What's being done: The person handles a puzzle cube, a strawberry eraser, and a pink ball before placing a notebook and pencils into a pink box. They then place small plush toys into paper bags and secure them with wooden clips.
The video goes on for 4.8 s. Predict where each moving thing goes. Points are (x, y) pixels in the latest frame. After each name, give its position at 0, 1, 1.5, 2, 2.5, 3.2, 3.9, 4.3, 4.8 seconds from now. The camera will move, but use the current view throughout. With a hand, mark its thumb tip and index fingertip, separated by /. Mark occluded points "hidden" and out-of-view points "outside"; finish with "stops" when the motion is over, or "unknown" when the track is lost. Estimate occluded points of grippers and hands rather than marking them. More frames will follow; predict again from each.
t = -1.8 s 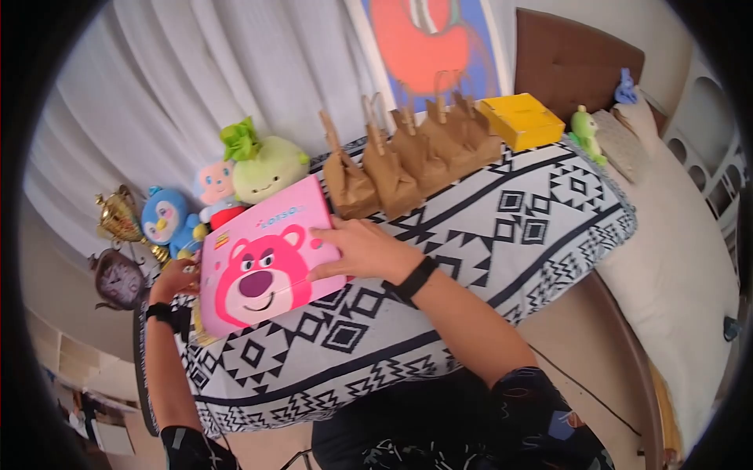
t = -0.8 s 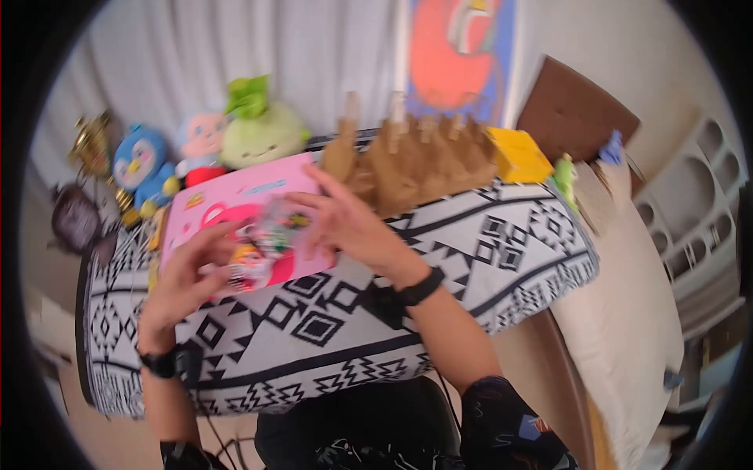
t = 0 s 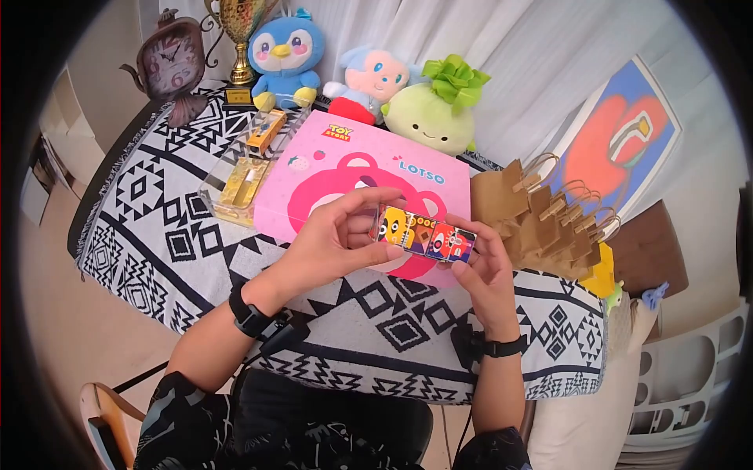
colorful folding puzzle cube: (426, 236) (422, 237) (426, 238) (430, 248) (420, 245) (426, 248) (406, 246) (396, 243) (412, 279)
left hand: (395, 251)/(401, 188) (396, 259)/(400, 198) (400, 252)/(405, 195) (398, 253)/(400, 198) (397, 251)/(397, 200) (396, 242)/(420, 245) (415, 284)/(408, 193) (373, 232)/(405, 214) (381, 247)/(413, 260)
right hand: (451, 264)/(460, 221) (440, 273)/(451, 227) (491, 232)/(467, 218) (502, 234)/(458, 243) (453, 271)/(454, 225) (420, 298)/(461, 216) (410, 296)/(438, 238) (420, 292)/(461, 231) (422, 321)/(446, 241)

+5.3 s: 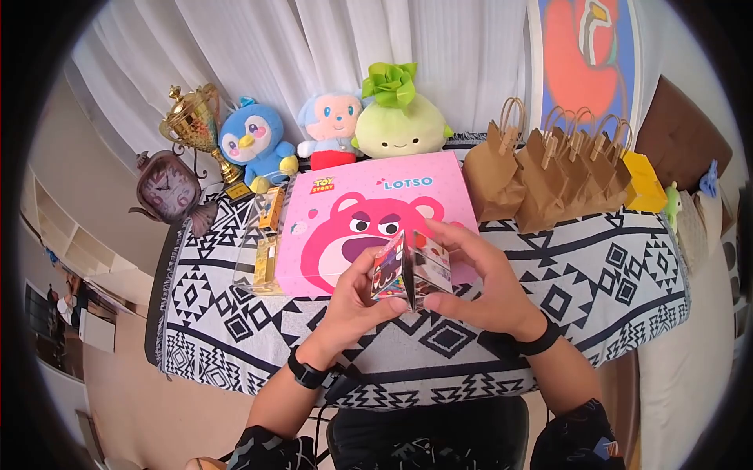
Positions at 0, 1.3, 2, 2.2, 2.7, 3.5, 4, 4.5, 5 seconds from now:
colorful folding puzzle cube: (411, 269) (408, 269) (415, 250) (419, 249) (412, 271) (403, 265) (385, 266) (398, 247) (410, 244)
left hand: (406, 304)/(400, 247) (413, 308)/(394, 244) (408, 301)/(389, 238) (405, 292)/(393, 237) (381, 264)/(400, 243) (395, 290)/(382, 223) (371, 273)/(360, 210) (389, 277)/(362, 220) (370, 264)/(366, 238)
right hand: (426, 298)/(429, 232) (422, 303)/(436, 247) (430, 289)/(440, 222) (431, 291)/(442, 218) (443, 294)/(429, 258) (439, 282)/(438, 232) (425, 304)/(414, 259) (449, 258)/(444, 246) (460, 243)/(455, 234)

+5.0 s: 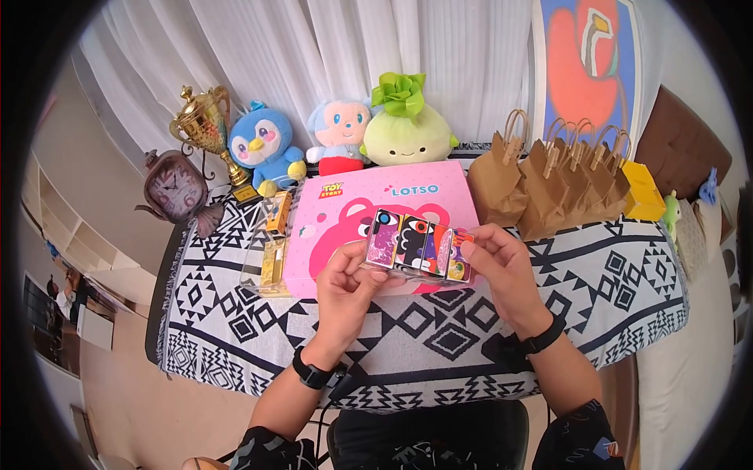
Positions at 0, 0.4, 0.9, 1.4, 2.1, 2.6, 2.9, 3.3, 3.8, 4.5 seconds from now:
colorful folding puzzle cube: (419, 248) (408, 245) (413, 251) (420, 254) (258, 191) (283, 198) (289, 199) (290, 203) stops
pink Lotso gift box: (384, 230) (384, 230) (384, 230) (384, 230) (384, 230) (384, 230) (384, 230) (384, 230) (380, 238) (367, 242)
left hand: (380, 266)/(376, 241) (379, 256)/(372, 249) (357, 243)/(380, 225) (407, 282)/(394, 244) (259, 211)/(251, 211) (286, 214)/(275, 228) (287, 211)/(282, 218) (307, 213)/(301, 207) (320, 292)/(297, 266) (235, 182)/(238, 168)
right hand: (466, 248)/(461, 240) (459, 265)/(465, 248) (438, 277)/(449, 231) (445, 265)/(457, 214) (439, 269)/(445, 246) (433, 278)/(442, 260) (434, 280)/(443, 262) (434, 278)/(443, 264) (466, 241)/(485, 232) (507, 150)/(495, 135)

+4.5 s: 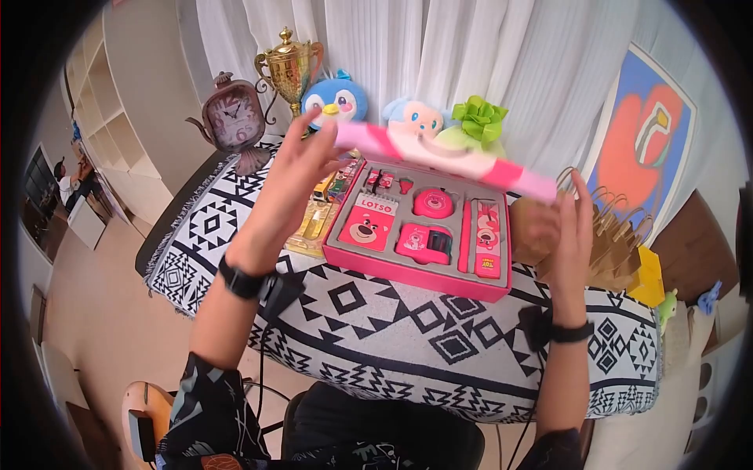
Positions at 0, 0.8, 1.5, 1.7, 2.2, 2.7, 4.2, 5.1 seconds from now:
small clear case with black ribbon: (379, 181) (379, 181) (381, 179) (400, 152) (478, 276) (465, 284) (434, 323) (434, 323)
pink Lotso spiral notebook: (369, 222) (369, 222) (369, 222) (369, 222) (369, 222) (369, 222) (374, 231) (384, 297)
left hand: (339, 127)/(331, 119) (395, 157)/(387, 153) (381, 171)/(374, 165) (396, 158)/(388, 159) (455, 297)/(469, 237) (448, 313)/(466, 253) (398, 196)/(382, 187) (428, 267)/(411, 258)
right hand: (563, 194)/(555, 181) (484, 184)/(486, 183) (498, 246)/(494, 240) (505, 250)/(502, 244) (487, 277)/(488, 247) (468, 316)/(473, 260) (470, 288)/(476, 284) (471, 288)/(477, 286)

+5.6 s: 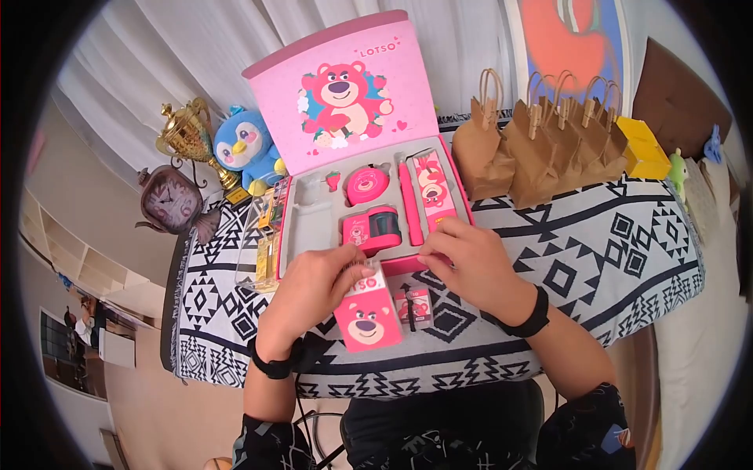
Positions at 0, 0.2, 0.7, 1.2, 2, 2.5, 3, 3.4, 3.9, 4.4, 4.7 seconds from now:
pink Lotso spiral notebook: (367, 309) (367, 325) (363, 340) stops
pink ball with gray core: (367, 184) (367, 184) (367, 184) (367, 184) (367, 184) (367, 184) (362, 184) (372, 181) (363, 183) (355, 154) (395, 203)
left hand: (368, 271)/(360, 263) (367, 294)/(366, 277) (376, 291)/(375, 257) (383, 252)/(366, 202) (358, 265)/(345, 219) (362, 261)/(342, 214) (360, 264)/(339, 220) (358, 267)/(332, 206) (358, 264)/(329, 185) (360, 242)/(307, 152) (388, 254)/(366, 160)
right hand: (427, 259)/(431, 252) (428, 259)/(433, 252) (425, 260)/(431, 254) (424, 260)/(428, 254) (402, 163)/(407, 157) (393, 164)/(402, 156) (350, 202)/(367, 167) (358, 204)/(386, 162) (351, 203)/(377, 152) (344, 141)/(371, 131) (402, 191)/(400, 185)

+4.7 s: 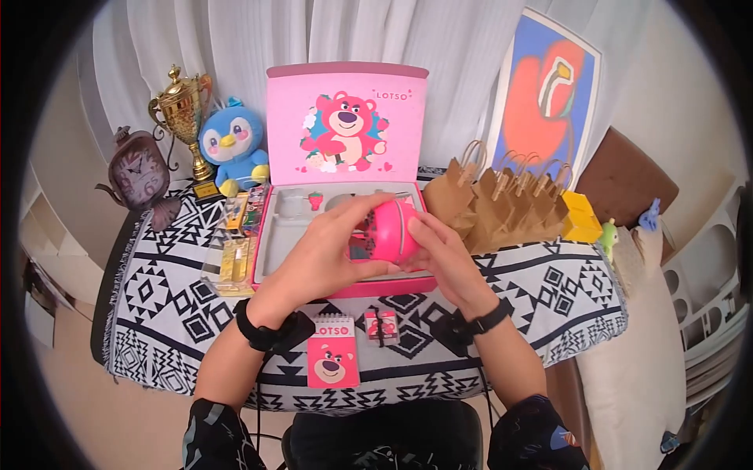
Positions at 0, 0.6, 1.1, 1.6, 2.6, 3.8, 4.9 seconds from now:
pink ball with gray core: (397, 231) (425, 236) (429, 244) (449, 234) (292, 338) (313, 343) (313, 343)
pink half-ball cover: hidden (391, 242) (360, 255) (424, 317) (423, 321) (452, 317) (452, 317)
strawberry eraser: (315, 201) (315, 201) (315, 201) (315, 201) (315, 201) (320, 203) (414, 265)
left hand: (390, 272)/(391, 192) (384, 274)/(383, 210) (354, 292)/(368, 227) (411, 352)/(429, 294) (295, 366)/(273, 313) (312, 205)/(314, 198) (405, 283)/(408, 263)
right hand: (412, 223)/(397, 218) (425, 262)/(445, 199) (421, 278)/(448, 212) (440, 270)/(465, 214) (410, 334)/(404, 316) (401, 289)/(411, 282) (425, 259)/(415, 254)

